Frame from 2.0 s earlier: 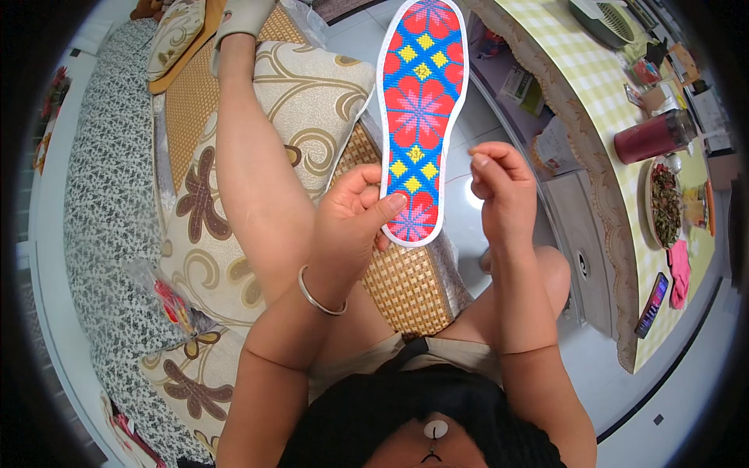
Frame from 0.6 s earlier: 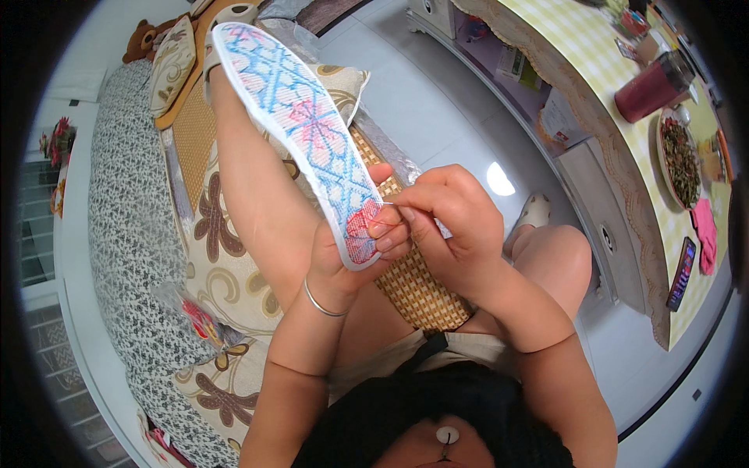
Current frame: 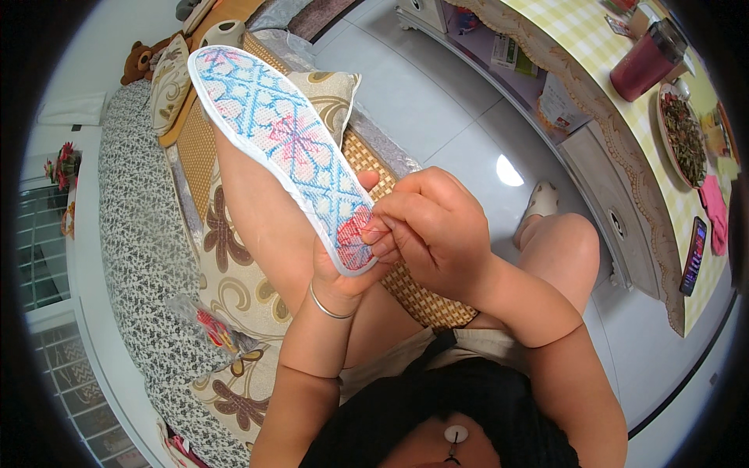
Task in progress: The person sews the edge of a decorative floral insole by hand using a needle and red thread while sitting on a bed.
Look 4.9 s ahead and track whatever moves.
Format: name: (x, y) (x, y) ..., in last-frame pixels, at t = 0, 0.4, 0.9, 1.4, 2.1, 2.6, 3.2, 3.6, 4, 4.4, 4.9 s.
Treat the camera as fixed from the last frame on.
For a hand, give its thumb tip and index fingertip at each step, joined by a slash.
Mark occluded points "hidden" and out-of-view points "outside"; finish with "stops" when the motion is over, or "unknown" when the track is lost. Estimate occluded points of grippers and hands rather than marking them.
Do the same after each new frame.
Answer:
floral embroidered insole: (293, 140) (334, 126) (383, 122) (382, 125) (323, 131) (316, 133) (376, 127) (375, 129) (359, 126) (361, 128) (343, 124)
needle with red thread: (372, 214) (377, 203) hidden hidden (371, 218) (368, 219) (369, 212) (369, 209) (370, 205) (416, 196) (384, 196)
left hand: (334, 200)/(367, 172) (354, 213)/(361, 182) (364, 218)/(363, 196) (361, 208)/(368, 188) (360, 193)/(384, 204) (346, 194)/(369, 189) (361, 217)/(357, 195) (365, 216)/(364, 199) (377, 212)/(366, 192) (366, 212)/(359, 198) (364, 211)/(353, 195)
right hand: (393, 214)/(384, 213) (400, 200)/(393, 194) (396, 196)/(382, 184) (394, 199)/(383, 187) (390, 217)/(387, 213) (386, 218)/(382, 216) (386, 193)/(373, 183) (387, 202)/(374, 189) (388, 199)/(384, 189) (470, 148)/(456, 146) (399, 200)/(396, 192)

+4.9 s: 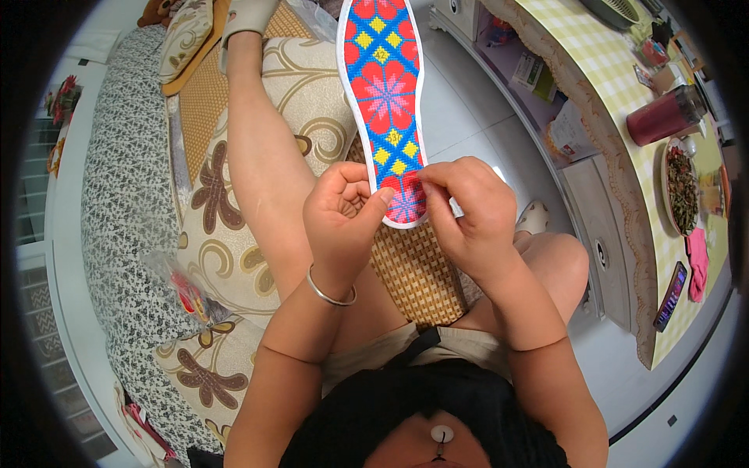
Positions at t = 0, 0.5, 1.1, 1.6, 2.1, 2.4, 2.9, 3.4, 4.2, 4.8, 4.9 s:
floral embroidered insole: (386, 99) (385, 100) (404, 103) (357, 106) (413, 124) (338, 103) (330, 104) (380, 107) (404, 102) (383, 100) (382, 100)
needle with red thread: (417, 179) (401, 182) (399, 187) (426, 179) (455, 171) (471, 167) (393, 191) (396, 193) (401, 195) (397, 185) (395, 185)
left hand: (387, 191)/(379, 173) (388, 194)/(378, 177) (393, 198)/(385, 185) (369, 187)/(356, 165) (393, 199)/(390, 175) (363, 178)/(385, 165) (360, 172)/(384, 173) (378, 196)/(387, 177) (394, 198)/(386, 179) (384, 197)/(373, 180) (385, 196)/(373, 180)
right hand: (429, 186)/(431, 178) (416, 192)/(416, 186) (411, 197)/(417, 191) (454, 157)/(449, 152) (450, 153)/(442, 155) (519, 136)/(511, 126) (413, 197)/(408, 194) (412, 195)/(407, 182) (416, 200)/(420, 188) (415, 196)/(413, 185) (411, 195)/(411, 187)

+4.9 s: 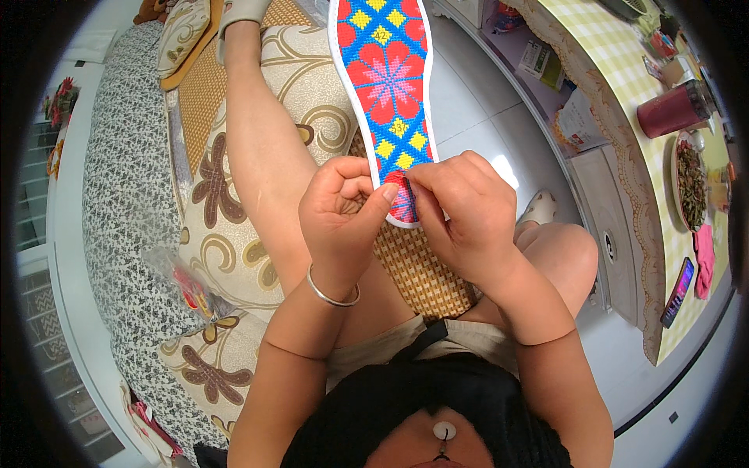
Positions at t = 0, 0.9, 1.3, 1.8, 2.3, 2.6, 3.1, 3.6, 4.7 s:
floral embroidered insole: (389, 84) (402, 84) (348, 86) (387, 97) (330, 95) (322, 96) (325, 98) (372, 91) (399, 89)
needle with red thread: (404, 174) (421, 182) (433, 167) (447, 149) (422, 171) (395, 180) (394, 183) (391, 176) (470, 174)
left hand: (393, 187)/(380, 169) (398, 188)/(388, 169) (374, 189)/(363, 155) (388, 192)/(388, 158) (368, 160)/(395, 154) (364, 163)/(386, 157) (365, 163)/(386, 159) (384, 188)/(396, 167) (386, 183)/(380, 168)
right hand: (421, 185)/(421, 176) (427, 188)/(436, 190) (458, 149)/(450, 141) (467, 137)/(453, 135) (440, 174)/(443, 168) (416, 184)/(413, 180) (412, 187)/(413, 183) (418, 194)/(415, 178) (545, 148)/(533, 137)

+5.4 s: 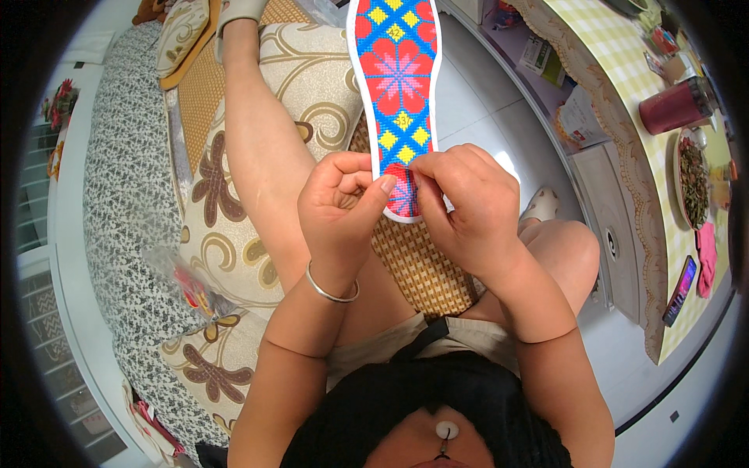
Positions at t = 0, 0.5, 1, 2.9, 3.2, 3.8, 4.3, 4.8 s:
floral embroidered insole: (397, 77) (424, 85) (372, 65) (356, 89) (425, 83) (416, 82) (403, 80) (404, 79)
needle with red thread: (408, 167) hidden hidden (399, 182) (399, 181) (399, 179) (442, 153) (406, 170)
left hand: (389, 178)/(378, 161) (397, 189)/(390, 173) (373, 176)/(355, 149) (375, 174)/(391, 163) (391, 184)/(394, 155) (402, 185)/(393, 164) (395, 180)/(384, 162) (394, 181)/(382, 161)
right hand: (422, 176)/(425, 172) (417, 188)/(416, 182) (457, 144)/(461, 132) (416, 184)/(411, 178) (424, 165)/(420, 162) (417, 185)/(422, 177) (454, 163)/(453, 142) (421, 178)/(429, 180)

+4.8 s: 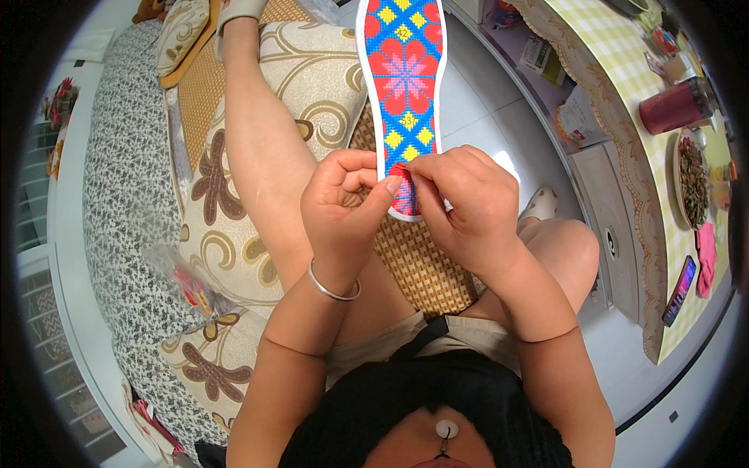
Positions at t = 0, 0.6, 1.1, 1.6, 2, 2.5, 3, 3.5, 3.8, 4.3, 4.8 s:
floral embroidered insole: (404, 77) (416, 76) (397, 72) (436, 91) (346, 80) (325, 89) (326, 86) (409, 96) (444, 88) (428, 84) (417, 90)
needle with red thread: (406, 168) (413, 176) (432, 168) (454, 160) (472, 154) (396, 170) (395, 174) (391, 168) (395, 167) (401, 166) (450, 169)
left hand: (394, 179)/(382, 159) (392, 183)/(384, 162) (382, 180)/(374, 148) (386, 179)/(386, 154) (362, 160)/(387, 151) (361, 153)/(384, 154) (361, 154)/(385, 158) (383, 181)/(392, 165) (388, 179)/(386, 160) stops
right hand: (421, 176)/(428, 178) (418, 184)/(429, 185) (416, 160)/(406, 158) (454, 137)/(446, 140) (504, 127)/(498, 124) (412, 179)/(409, 167) (415, 182)/(409, 167) (417, 178)/(409, 161) (420, 166)/(407, 149) (429, 163)/(427, 152) (497, 163)/(488, 154)

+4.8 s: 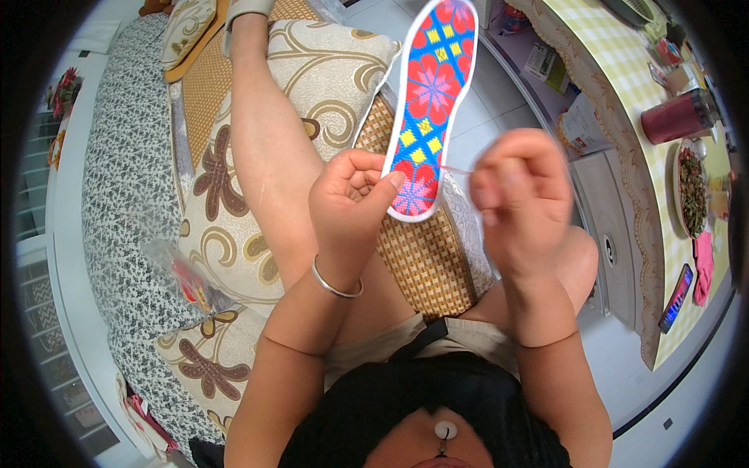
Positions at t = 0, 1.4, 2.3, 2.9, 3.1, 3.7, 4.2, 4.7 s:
floral embroidered insole: (429, 92) (430, 83) (457, 120) (319, 96) (322, 101) (313, 108) (363, 110) (442, 90)
needle with red thread: (463, 171) (414, 172) (440, 164) (458, 159) (487, 147) (405, 178) (410, 176) hidden
left hand: (401, 174)/(393, 163) (406, 187)/(395, 173) (396, 178)/(397, 162) (379, 162)/(396, 163) (361, 153)/(398, 170) (354, 141)/(400, 164) (385, 171)/(400, 175) (402, 179)/(404, 181)
right hand: (509, 167)/(502, 158) (427, 190)/(437, 192) (431, 160)/(421, 155) (507, 124)/(496, 126) (508, 132)/(502, 130) (422, 181)/(420, 172) (429, 178)/(425, 170) (428, 171)/(417, 154)

